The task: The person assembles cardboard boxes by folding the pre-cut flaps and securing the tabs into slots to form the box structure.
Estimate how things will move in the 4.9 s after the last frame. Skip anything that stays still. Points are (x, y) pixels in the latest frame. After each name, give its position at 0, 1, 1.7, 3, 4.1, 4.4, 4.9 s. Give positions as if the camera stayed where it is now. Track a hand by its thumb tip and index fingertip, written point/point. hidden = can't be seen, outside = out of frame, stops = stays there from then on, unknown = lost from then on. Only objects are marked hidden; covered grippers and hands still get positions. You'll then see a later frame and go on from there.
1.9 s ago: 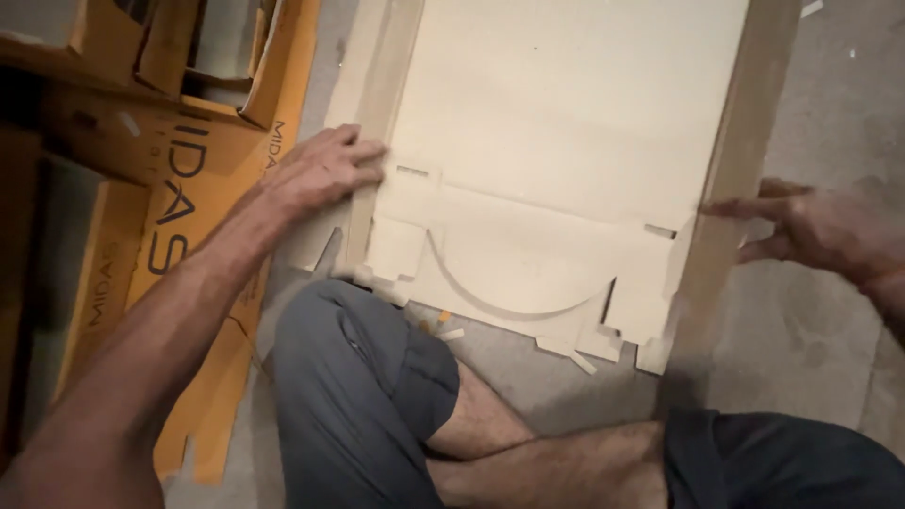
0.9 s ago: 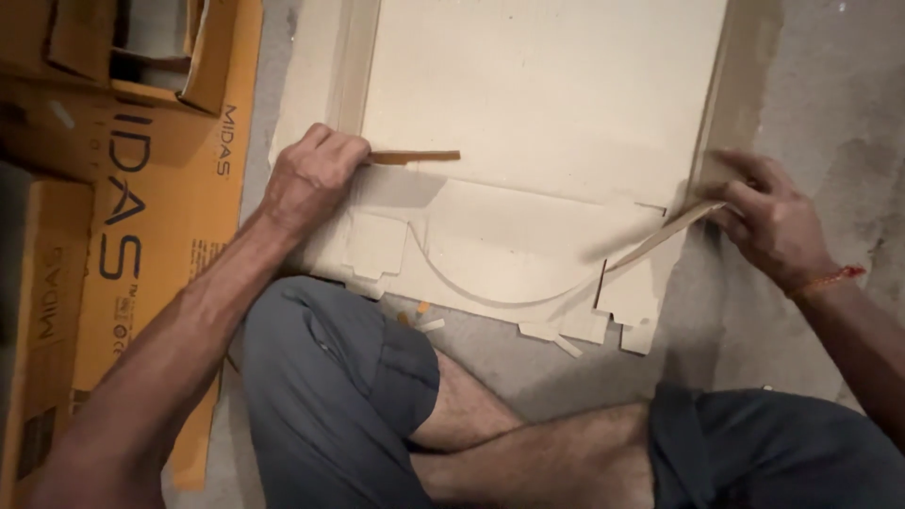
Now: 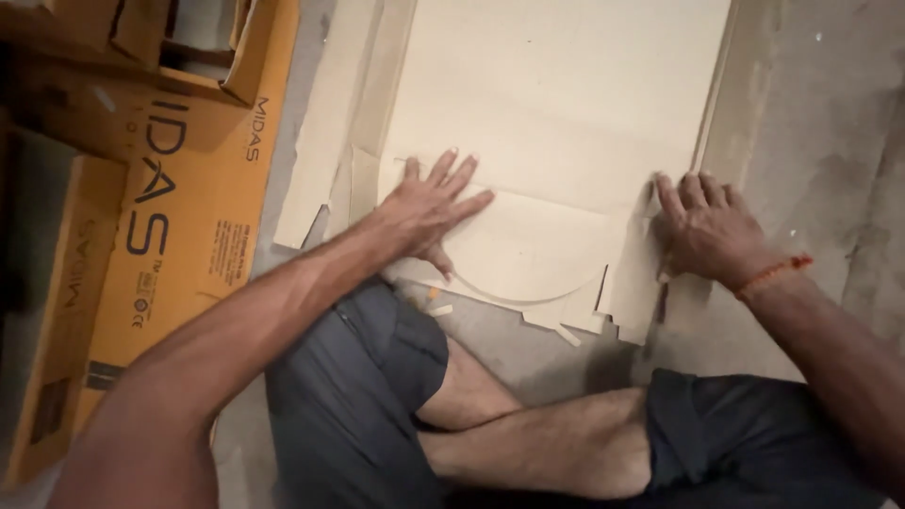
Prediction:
orange and cream MIDAS cardboard box: (544, 106) (571, 79) (557, 83) (546, 114) (555, 121) stops
left hand: (445, 277)/(502, 190) (536, 119)/(549, 57) (542, 139)/(512, 58) (530, 337)/(537, 269) (394, 156)/(400, 152) (406, 159)/(406, 160) (426, 168)/(414, 159)
right hand: (662, 275)/(661, 172) (674, 240)/(733, 147) (634, 259)/(684, 166) (687, 221)/(703, 218) (699, 221)/(702, 215) (664, 262)/(687, 222) (640, 331)/(671, 227)

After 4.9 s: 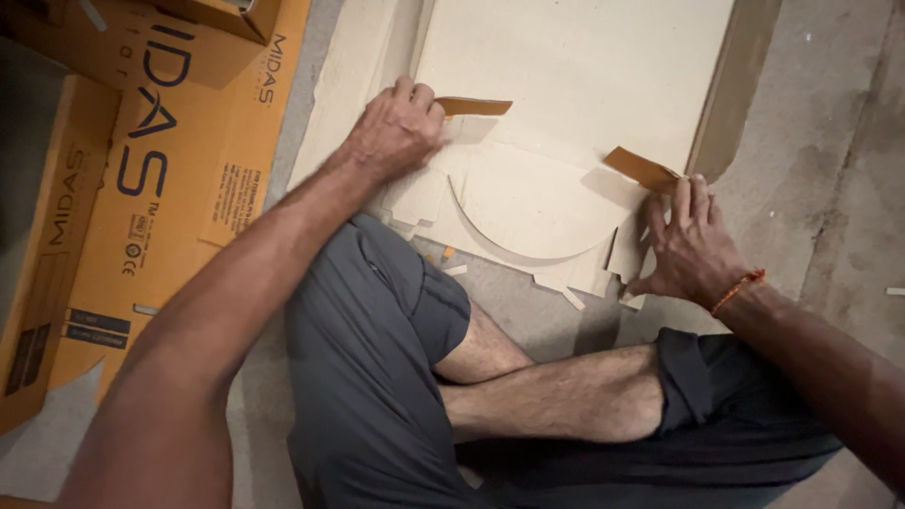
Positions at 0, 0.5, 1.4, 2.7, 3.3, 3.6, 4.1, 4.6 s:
orange and cream MIDAS cardboard box: (566, 78) (572, 60) (589, 52) (610, 6) outside outside outside outside
left hand: (432, 122)/(420, 112) (471, 153)/(418, 109) (652, 147)/(651, 145) (703, 154)/(694, 153) (392, 114)/(406, 100) (431, 107)/(419, 102) (451, 79)/(451, 70) (448, 124)/(451, 118)
right hand: (625, 292)/(660, 194) (688, 210)/(690, 195) (675, 140)/(710, 155) (668, 176)/(675, 178) (663, 185)/(666, 170) (661, 187)/(666, 173) (657, 187)/(662, 172) (651, 186)/(654, 177)

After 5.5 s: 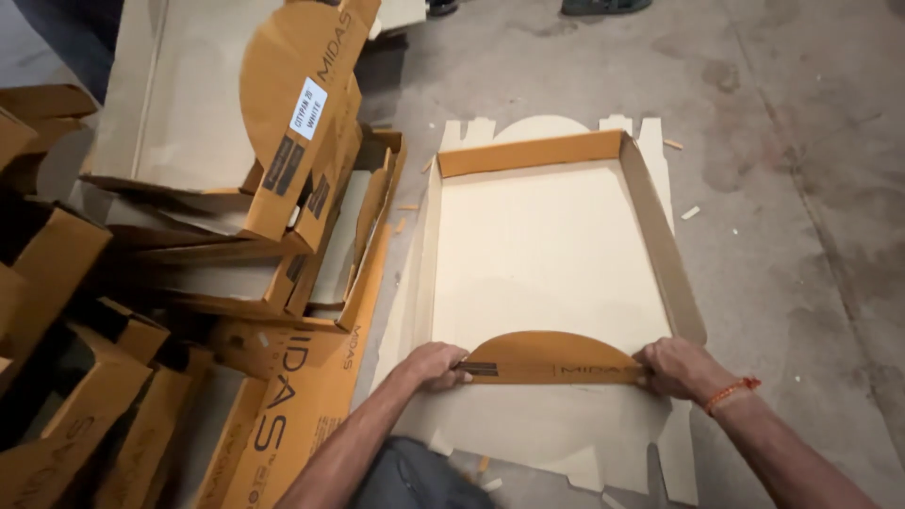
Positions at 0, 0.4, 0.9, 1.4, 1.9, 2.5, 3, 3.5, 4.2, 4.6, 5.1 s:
orange and cream MIDAS cardboard box: (540, 254) (557, 262) (563, 265) (550, 268) (542, 266) (529, 269) (521, 271) (527, 251) (569, 271) (645, 280) (577, 261)
left hand: (466, 378)/(466, 369) (468, 372)/(464, 363) (464, 371)/(464, 363) (465, 373)/(462, 364) (456, 384)/(462, 371) (477, 375)/(450, 351) (448, 363)/(443, 361) (435, 352)/(439, 352) (583, 434)/(581, 425) (545, 328)/(535, 333) (527, 321)/(534, 328)
right hand: (644, 376)/(644, 370) (648, 395)/(646, 390) (656, 405)/(640, 388) (648, 415)/(629, 394) (652, 412)/(633, 399) (633, 380)/(637, 369) (636, 379)/(630, 373) (654, 369)/(651, 362) (779, 292)/(823, 289) (775, 330)/(758, 366) (720, 414)/(753, 425)

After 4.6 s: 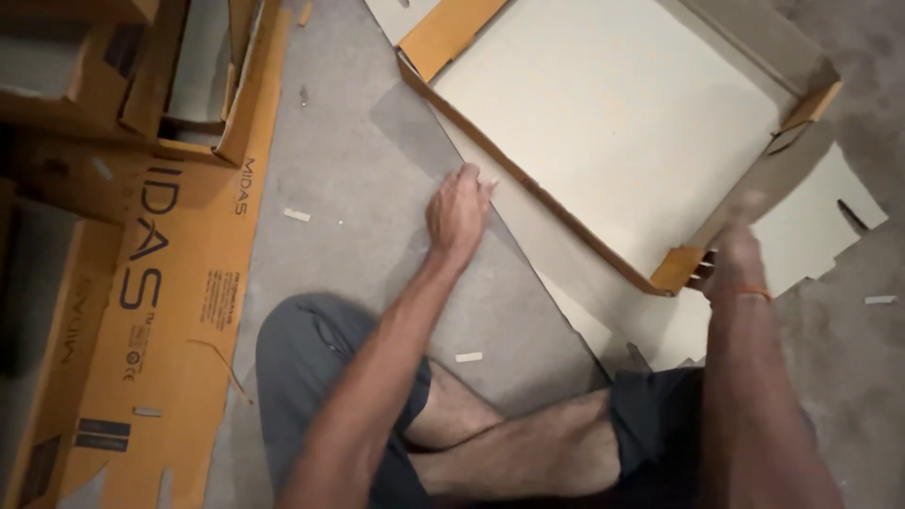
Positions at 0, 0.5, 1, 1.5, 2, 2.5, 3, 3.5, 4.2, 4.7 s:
orange and cream MIDAS cardboard box: (615, 120) (545, 84) (631, 108) (642, 138) (549, 118) (539, 115) (531, 115) (527, 80) (492, 84) (520, 82)
left hand: (493, 177)/(476, 181) (465, 164)/(469, 173) (558, 185)/(576, 159) (507, 197)/(513, 196) (440, 232)/(442, 228) (433, 240)/(434, 232) (439, 245)/(424, 225) (429, 206)/(412, 187) (407, 190)/(378, 173) (444, 222)/(434, 203)
right hand: (749, 196)/(700, 227) (652, 272)/(675, 281) (719, 267)/(690, 237) (570, 249)/(574, 238) (560, 265)/(560, 249) (562, 278)/(575, 258) (566, 279)/(580, 275) (575, 246)/(587, 229) (582, 225)/(607, 221) (557, 246)/(565, 230)

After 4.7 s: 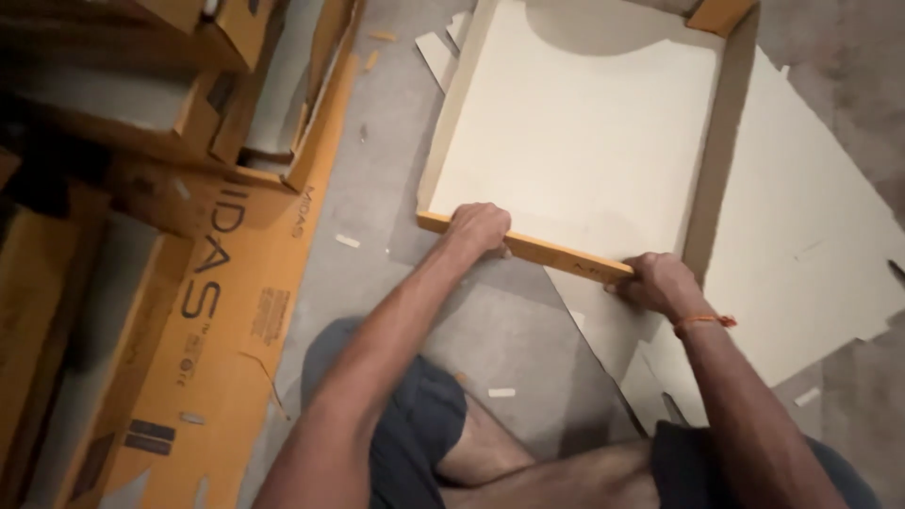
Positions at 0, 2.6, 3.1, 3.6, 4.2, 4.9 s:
die-cut cardboard box blank with white label: (792, 233) (792, 233) (601, 160) (645, 151) (587, 119) (574, 137)
left hand: (503, 252)/(496, 235) outside (529, 279)/(522, 287) (600, 259)/(557, 243) (424, 170)/(401, 161) (442, 172)/(442, 150)

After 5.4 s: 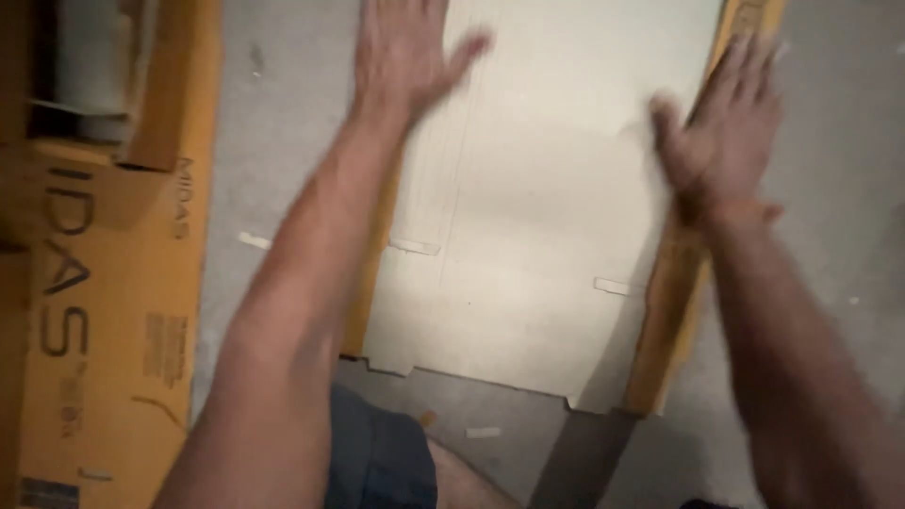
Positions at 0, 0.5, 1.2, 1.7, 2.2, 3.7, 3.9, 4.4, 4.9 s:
die-cut cardboard box blank with white label: (559, 106) (567, 88) outside outside outside outside outside outside outside
right hand: (658, 89)/(750, 33) (678, 71)/(780, 18) (588, 266)/(621, 178) (609, 216)/(637, 198) (547, 230)/(611, 130) (566, 92)/outside (573, 75)/outside outside outside

